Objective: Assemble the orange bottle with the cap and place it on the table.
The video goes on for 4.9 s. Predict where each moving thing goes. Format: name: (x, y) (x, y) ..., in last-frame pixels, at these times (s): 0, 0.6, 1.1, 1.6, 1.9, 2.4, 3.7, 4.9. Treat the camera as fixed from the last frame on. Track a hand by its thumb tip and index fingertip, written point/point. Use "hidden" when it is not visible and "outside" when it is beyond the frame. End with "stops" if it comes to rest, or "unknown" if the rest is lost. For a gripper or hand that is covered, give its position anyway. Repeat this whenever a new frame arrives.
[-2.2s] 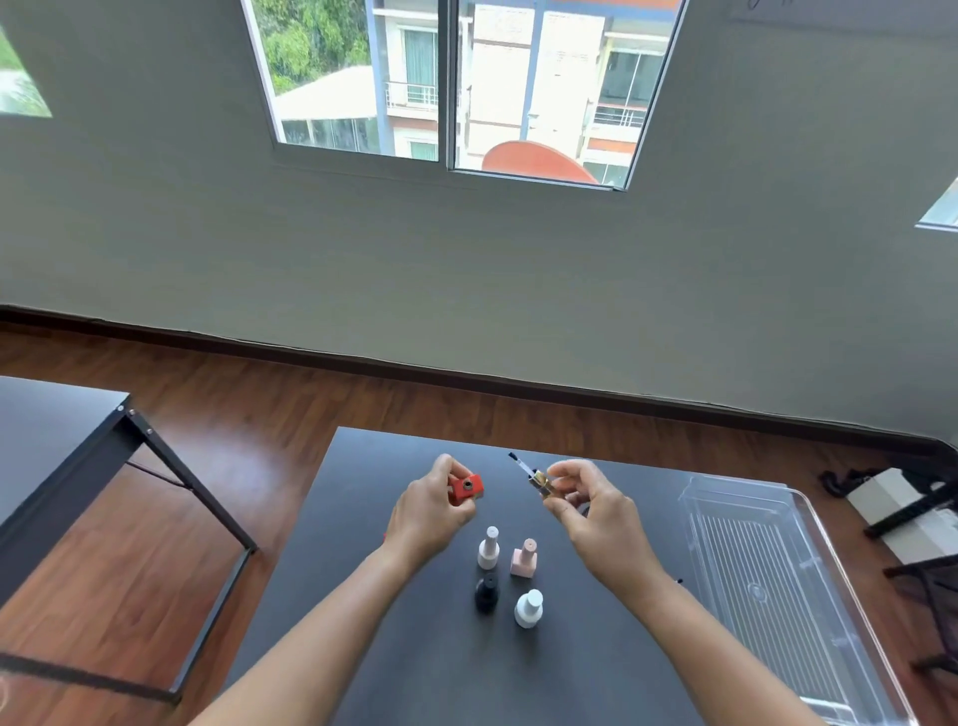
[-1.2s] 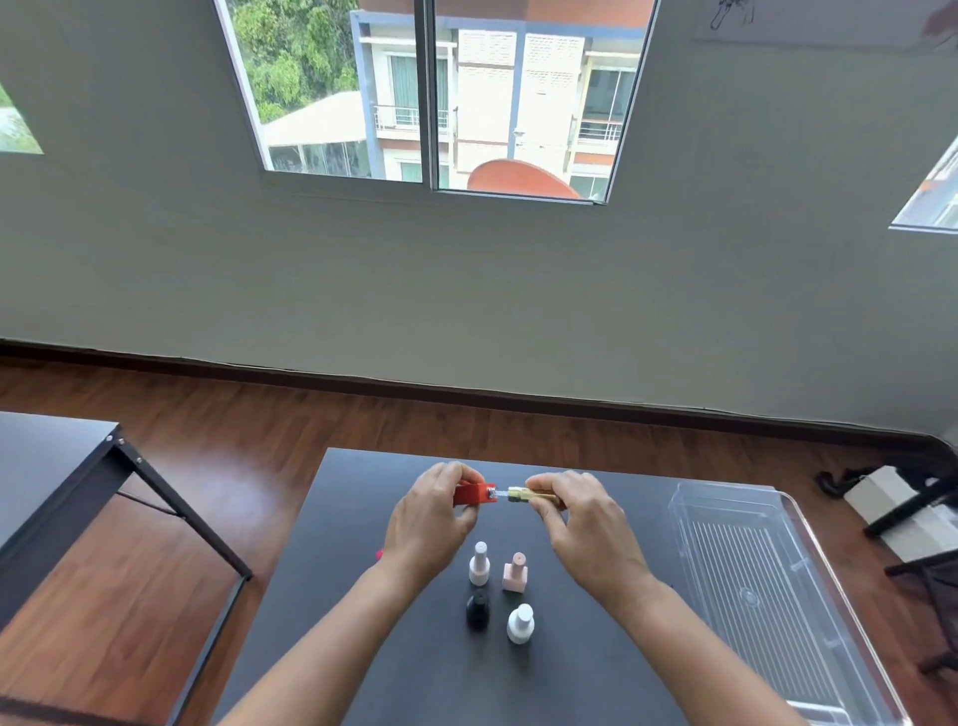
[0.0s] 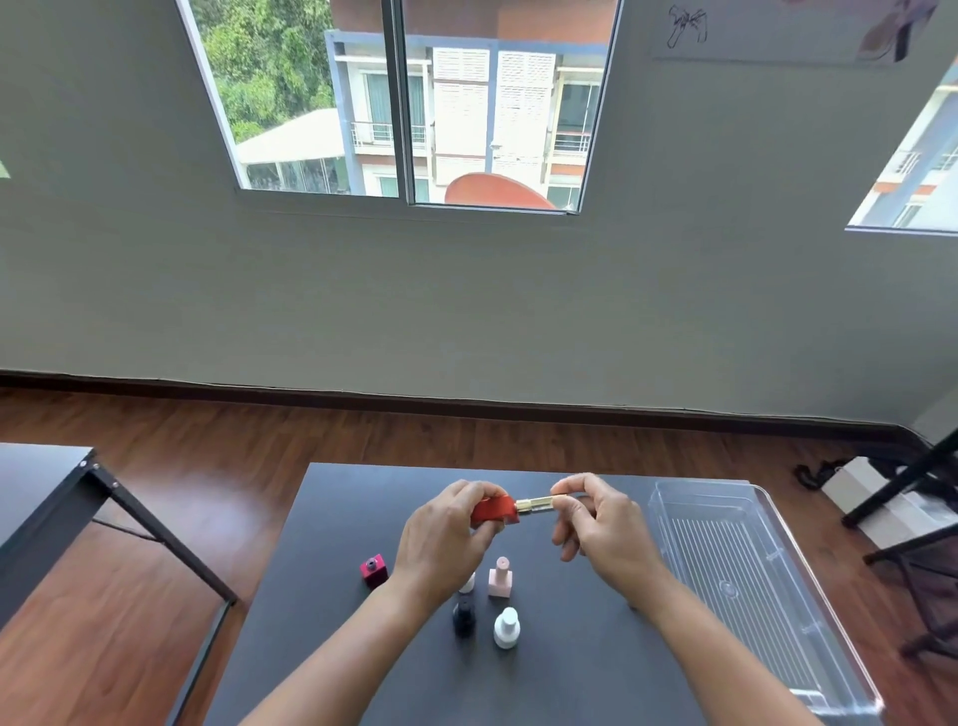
orange nail polish bottle: (494, 510) (497, 507) (501, 512) (505, 514) (507, 516) (520, 526) (494, 550) (480, 543)
gold brush cap: (536, 504) (535, 512) (544, 515) (550, 520) (545, 522) (552, 530) (536, 545) (478, 518)
left hand: (506, 519)/(506, 501) (503, 523)/(509, 501) (507, 525)/(514, 503) (515, 525)/(519, 504) (515, 525)/(520, 501) (524, 524)/(528, 495) (510, 560)/(513, 540) (466, 549)/(465, 537)
right hand: (559, 498)/(551, 499) (548, 492)/(559, 535) (558, 519)/(556, 515) (555, 536)/(556, 511) (559, 520)/(558, 526) (560, 529)/(555, 529) (533, 550)/(531, 527) (645, 599)/(639, 577)

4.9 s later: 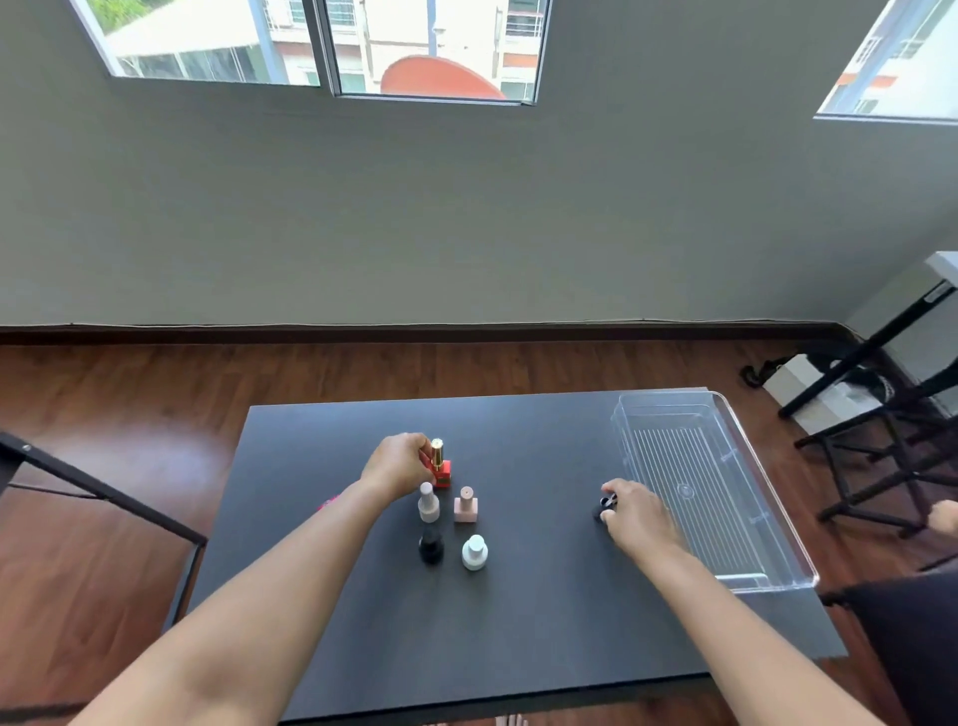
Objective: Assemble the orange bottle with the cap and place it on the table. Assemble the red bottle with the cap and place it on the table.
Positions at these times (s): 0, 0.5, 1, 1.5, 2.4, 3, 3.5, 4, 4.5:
dark red nail polish bottle: (326, 503) (326, 503) (326, 503) (326, 512) (377, 493) (382, 487) (385, 486) (399, 482) (404, 477)
rose-gold brush cap: (606, 504) (588, 486) (511, 458) (464, 455) (440, 472) (447, 465) (436, 465) (437, 468) (447, 462)
left hand: (427, 482)/(425, 470) (424, 481)/(437, 464) (342, 488)/(340, 470) (334, 522)/(333, 508) (394, 495)/(394, 483) (396, 490)/(396, 474) (404, 488)/(405, 470) (412, 489)/(415, 469) (418, 484)/(421, 466)
right hand: (609, 510)/(603, 490) (584, 497)/(577, 486) (502, 470)/(502, 464) (458, 472)/(456, 449) (445, 472)/(437, 464) (447, 464)/(436, 455) (434, 464)/(422, 445) (438, 444)/(462, 467) (439, 464)/(449, 447)

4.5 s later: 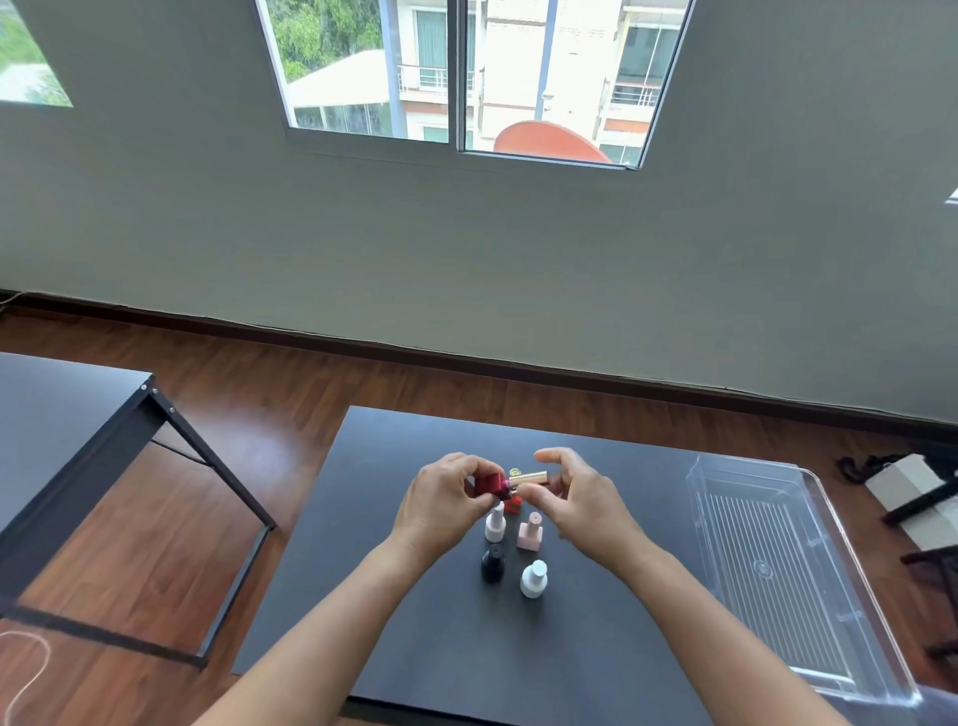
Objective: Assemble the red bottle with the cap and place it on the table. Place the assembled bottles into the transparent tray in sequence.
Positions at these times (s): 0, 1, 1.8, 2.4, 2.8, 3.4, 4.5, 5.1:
orange nail polish bottle: (512, 503) (512, 503) (512, 503) (512, 503) (512, 503) (508, 495) (750, 486) (783, 500)
gold brush cap: (513, 475) (513, 475) (513, 475) (513, 475) (513, 475) (514, 477) (786, 476) (808, 487)
dark red nail polish bottle: (491, 485) (491, 487) (496, 489) (492, 503) (465, 484) (453, 478) (707, 471) (730, 488)
rose-gold brush cap: (528, 481) (529, 486) (531, 494) (521, 502) (490, 472) (458, 463) (694, 448) (730, 472)
left hand: (498, 496)/(503, 480) (497, 495)/(504, 481) (503, 496)/(510, 480) (493, 505)/(496, 494) (476, 491)/(476, 478) (459, 495)/(456, 477) (702, 477)/(692, 468) (717, 482)/(709, 472)
right hand: (522, 480)/(532, 467) (520, 494)/(533, 473) (533, 495)/(529, 488) (534, 497)/(520, 507) (517, 481)/(513, 467) (519, 479)/(510, 472) (793, 483)/(783, 466) (804, 491)/(793, 477)

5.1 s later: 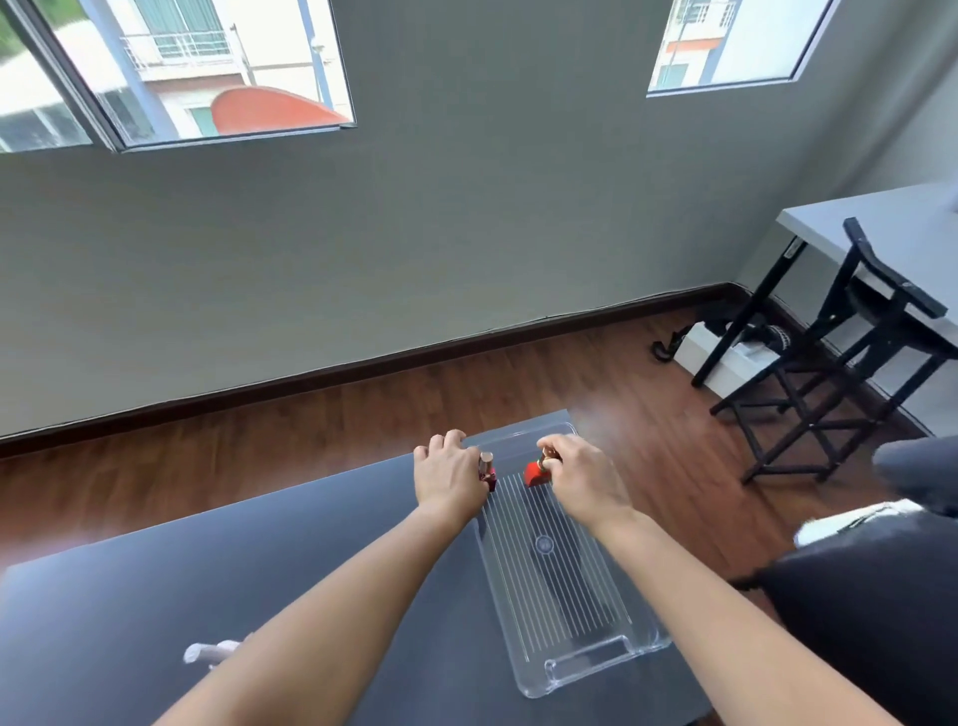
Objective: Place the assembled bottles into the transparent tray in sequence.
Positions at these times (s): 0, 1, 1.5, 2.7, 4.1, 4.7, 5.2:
orange nail polish bottle: (536, 473) (511, 466) stops
gold brush cap: (548, 455) (518, 446) stops
pale lilac nail polish bottle: (214, 654) (214, 654) (214, 654) (214, 654) (489, 491) (541, 439) (536, 446)
square pink nail polish bottle: (267, 648) (267, 648) (267, 648) (267, 648) (552, 481) (566, 444) (560, 447)
left hand: (481, 473)/(475, 462) (478, 450)/(472, 450) (477, 452)/(470, 447) (172, 683)/(179, 630) (488, 484)/(486, 475) (548, 429)/(541, 432) (543, 430)/(537, 429)
right hand: (548, 458)/(540, 444) (518, 446)/(515, 441) (513, 449)/(511, 439) (263, 645)/(267, 600) (571, 467)/(558, 460) (579, 428)/(570, 420) (571, 431)/(565, 427)

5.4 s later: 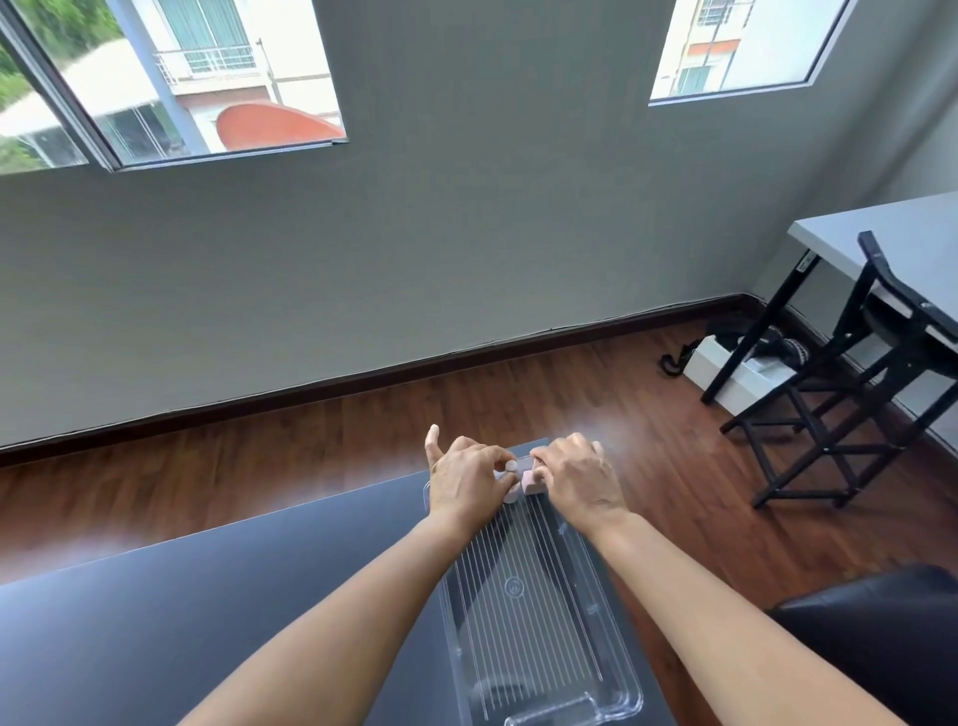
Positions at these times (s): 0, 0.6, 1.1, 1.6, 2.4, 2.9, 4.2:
black nail polish bottle: outside outside outside outside outside (419, 559) (447, 530)
white nail polish bottle: outside outside outside outside (286, 691) (512, 543) (486, 527)
left hand: (512, 464)/(509, 462) (471, 475)/(473, 449) (175, 633)/(179, 596) outside outside/(164, 719) (415, 559)/(409, 542) (449, 527)/(444, 503)
right hand: (540, 466)/(537, 458) (532, 478)/(528, 450) (320, 624)/(322, 579) outside/(198, 725) (286, 689)/(273, 678) (519, 550)/(516, 527) (484, 523)/(482, 498)

